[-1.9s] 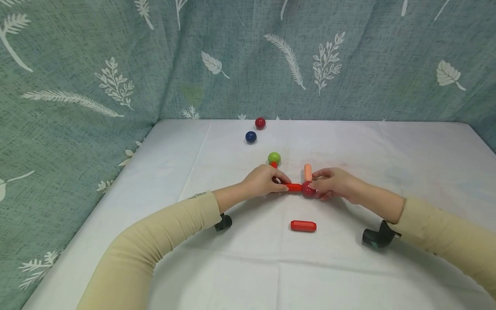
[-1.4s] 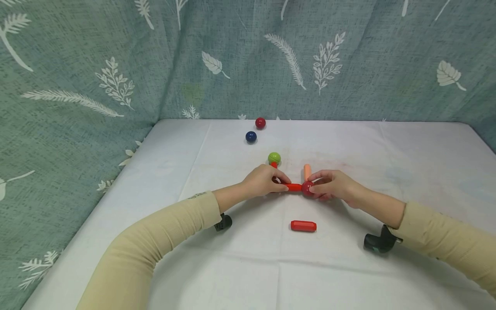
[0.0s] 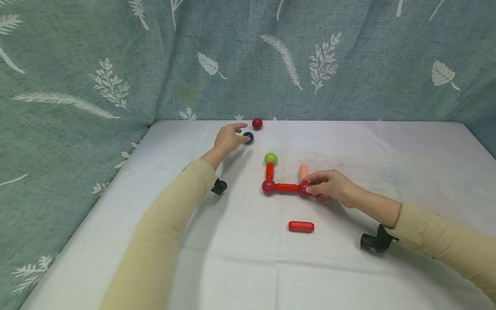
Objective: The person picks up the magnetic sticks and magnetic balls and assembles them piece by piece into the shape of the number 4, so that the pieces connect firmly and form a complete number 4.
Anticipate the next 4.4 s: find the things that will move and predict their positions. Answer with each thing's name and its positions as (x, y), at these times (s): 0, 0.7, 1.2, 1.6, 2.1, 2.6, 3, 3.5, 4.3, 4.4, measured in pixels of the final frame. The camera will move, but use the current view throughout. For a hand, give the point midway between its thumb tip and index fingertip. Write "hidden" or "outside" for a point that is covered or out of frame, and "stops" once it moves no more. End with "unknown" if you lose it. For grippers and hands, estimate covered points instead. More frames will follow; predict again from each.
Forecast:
blue magnetic ball: (249, 137) (248, 138) (253, 131) (280, 132) (298, 146) (302, 154) (303, 157) (304, 159) stops
left hand: (240, 132) (242, 137) (246, 128) (272, 130) (289, 143) (295, 152) stops

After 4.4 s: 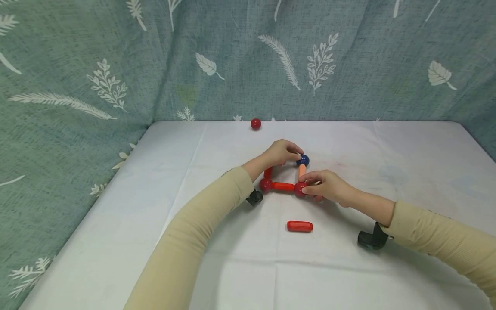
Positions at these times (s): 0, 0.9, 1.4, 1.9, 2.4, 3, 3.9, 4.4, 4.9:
red magnetic stick: (300, 226) (300, 226) (300, 226) (300, 226) (301, 227) (300, 224) (299, 206) stops
left hand: (292, 155) (280, 147) (270, 157) (275, 188) (292, 228) (287, 229) (288, 210) (290, 210) (276, 192)

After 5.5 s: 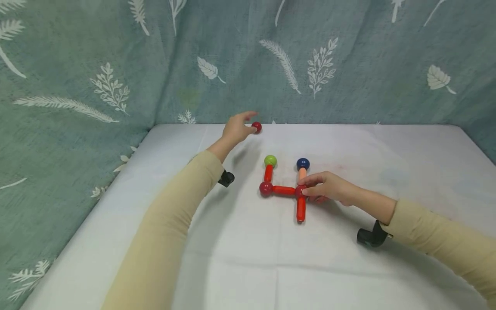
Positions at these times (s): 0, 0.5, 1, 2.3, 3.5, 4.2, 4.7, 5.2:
red magnetic ball: (257, 127) (258, 128) (256, 134) (268, 162) (295, 227) stops
left hand: (248, 122) (253, 128) (251, 135) (263, 163) (289, 228) (291, 231) (286, 232) (286, 231)

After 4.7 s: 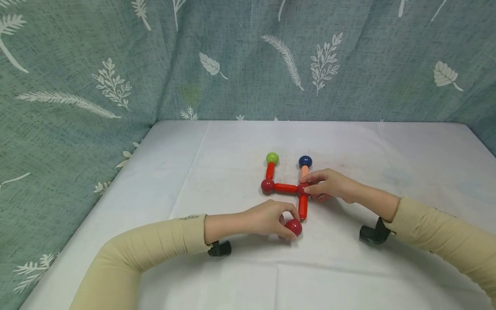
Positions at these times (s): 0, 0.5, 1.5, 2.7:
left hand: (287, 230) (288, 229) (288, 228) (247, 136)
right hand: (293, 187) (293, 187) (294, 187) (326, 138)

